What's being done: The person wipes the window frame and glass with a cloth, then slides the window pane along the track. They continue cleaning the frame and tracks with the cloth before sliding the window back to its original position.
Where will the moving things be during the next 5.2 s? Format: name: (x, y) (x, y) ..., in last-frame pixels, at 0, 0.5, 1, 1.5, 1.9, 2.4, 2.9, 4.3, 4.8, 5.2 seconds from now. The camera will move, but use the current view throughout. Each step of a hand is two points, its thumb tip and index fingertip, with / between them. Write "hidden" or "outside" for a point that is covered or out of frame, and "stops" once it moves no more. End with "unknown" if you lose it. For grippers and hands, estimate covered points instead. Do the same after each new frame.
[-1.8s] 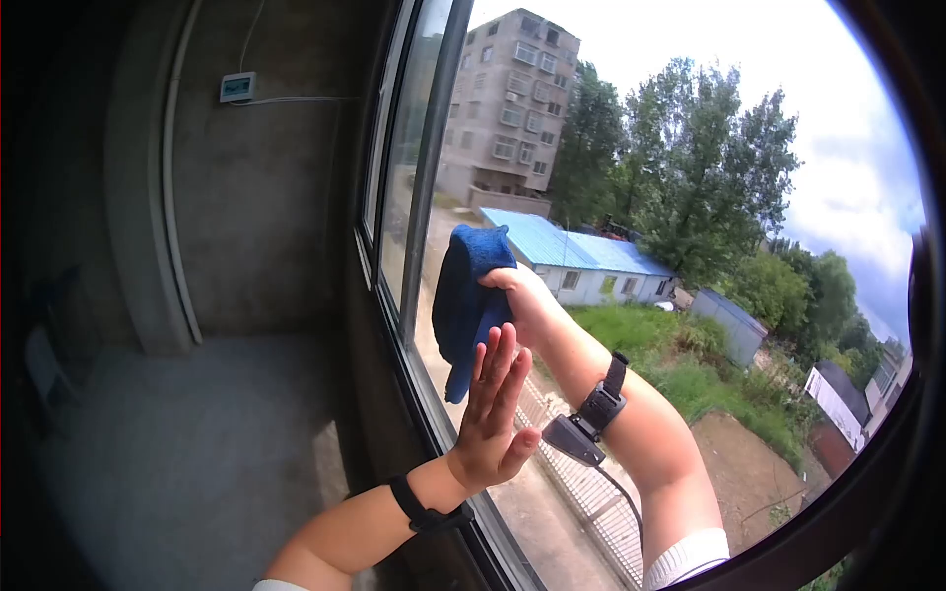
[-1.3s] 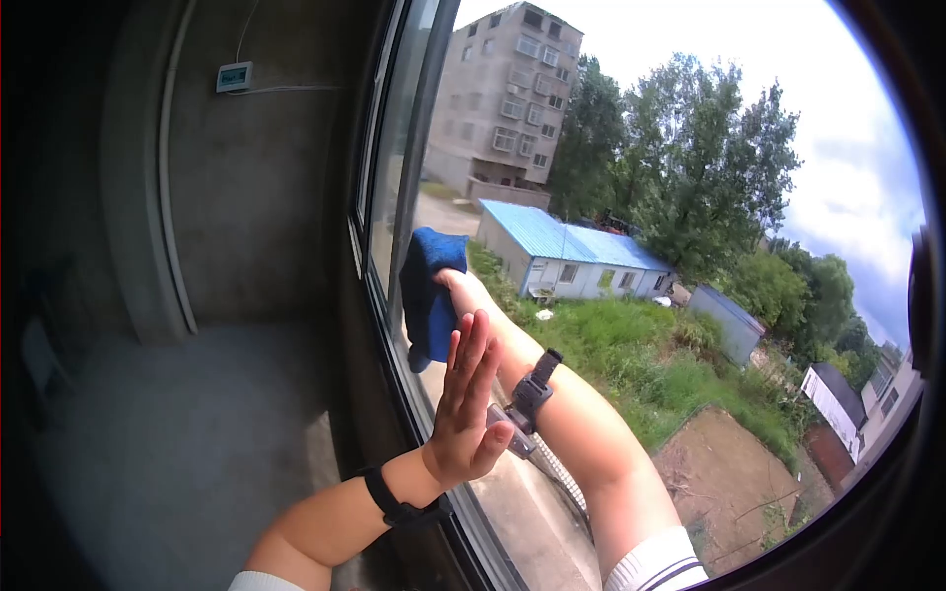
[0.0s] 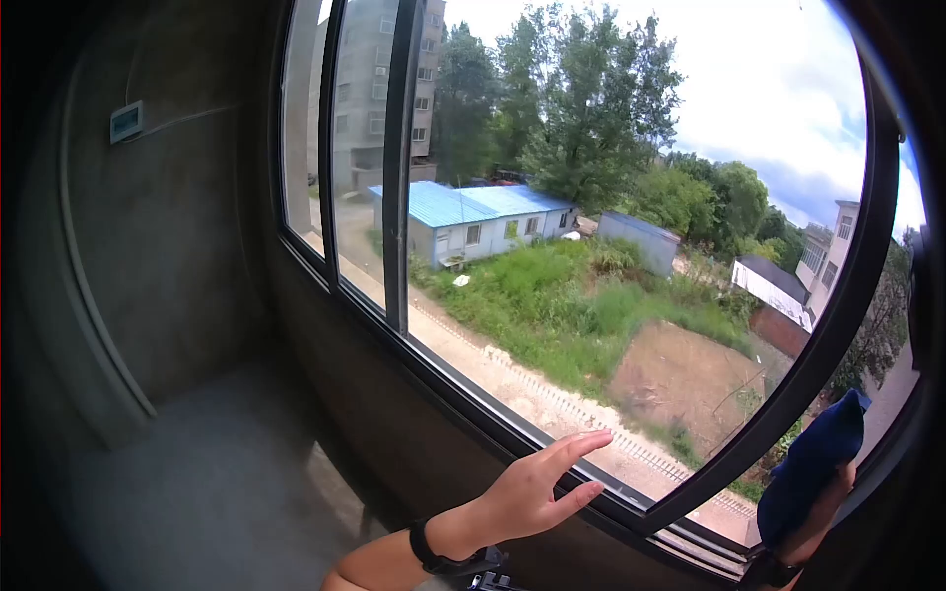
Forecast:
blue cloth: (810, 465) (464, 495) (420, 161) (483, 54) (448, 5) (555, 24) outside (396, 21) (548, 341) (556, 374)
left hand: (599, 491)/(606, 435) (461, 496)/(472, 479) (439, 203)/(419, 161) (481, 79)/(481, 51) (487, 24)/(484, 0) (559, 55)/(570, 15) outside (428, 27)/(424, 21) (567, 373)/(596, 357) unknown
right hand: (837, 446)/(819, 428) (535, 498)/(555, 460) (766, 427)/(795, 416) (777, 446)/(800, 441) (772, 451)/(794, 444) (785, 465)/(802, 460) (785, 468)/(805, 469) (798, 466)/(797, 473) (800, 452)/(812, 445) unknown

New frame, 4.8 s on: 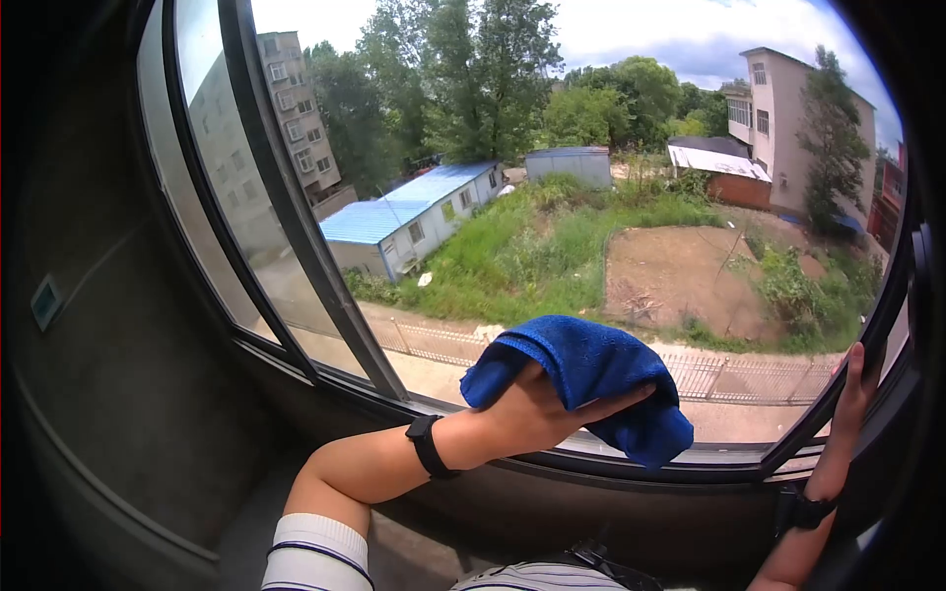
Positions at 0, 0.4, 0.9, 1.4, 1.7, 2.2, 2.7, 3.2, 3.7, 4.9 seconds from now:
blue cloth: (584, 369) (601, 391) (615, 409) outside (721, 372) (747, 59) (834, 311) (786, 374) (825, 316) (555, 466)

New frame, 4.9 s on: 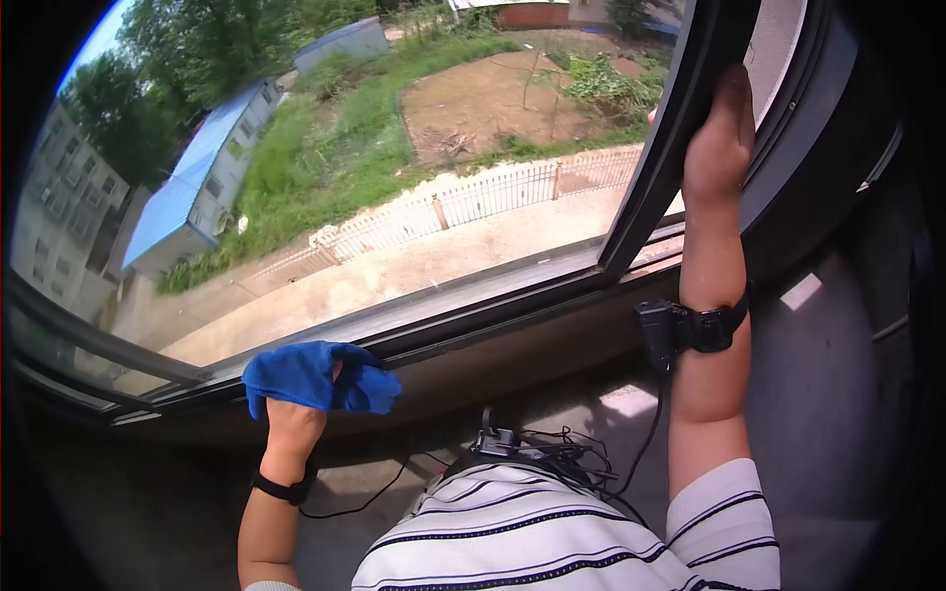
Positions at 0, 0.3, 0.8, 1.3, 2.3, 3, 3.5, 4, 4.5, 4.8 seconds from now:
blue cloth: (313, 377) (366, 416) (596, 289) (602, 31) hidden outside (704, 263) (673, 300) (657, 313) (657, 319)
dark-framed sliding window pane: (362, 133) (362, 133) (362, 133) (362, 133) (362, 133) (298, 52) (280, 142) (161, 225) (177, 246) (133, 272)
left hand: (322, 386)/(344, 365) (356, 409)/(336, 369) (368, 397)/(357, 351) (202, 289)/(148, 261) unknown
right hand: (739, 80)/(700, 62) (623, 318)/(706, 187) (578, 310)/(628, 266) unknown

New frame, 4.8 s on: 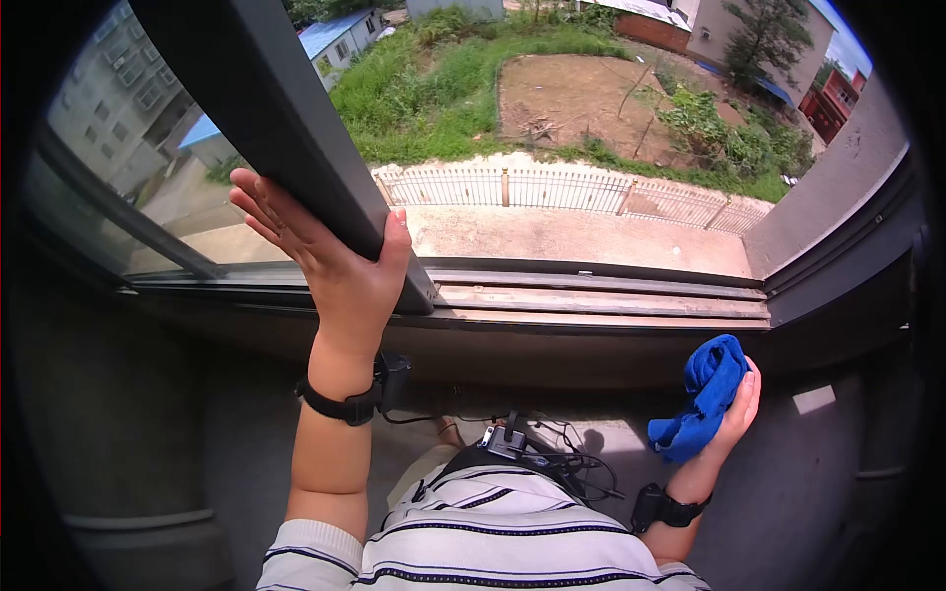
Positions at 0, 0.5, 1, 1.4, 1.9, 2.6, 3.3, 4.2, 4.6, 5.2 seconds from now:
blue cloth: (705, 396) (674, 367) (615, 356) (617, 354) (542, 297) (218, 410) (221, 435) (227, 444) stops
dark-framed sliding window pane: (140, 148) (87, 199) (68, 217) (57, 212) (117, 246) stops
left hand: (398, 213)/(259, 172) (257, 227)/(167, 220) (200, 238)/(138, 239) (179, 242)/(129, 248) (179, 300)/(156, 294) (195, 410)/(219, 397) (195, 438)/(214, 425) (201, 449)/(220, 437) stops
right hand: (752, 373)/(738, 355) (714, 346)/(711, 322) (659, 328)/(655, 304) (664, 326)/(659, 301) (578, 255)/(574, 232) (232, 280)/(211, 262) (217, 275)/(219, 263) (235, 277)/(229, 277) (221, 285)/(217, 284) (233, 267)/(229, 264)

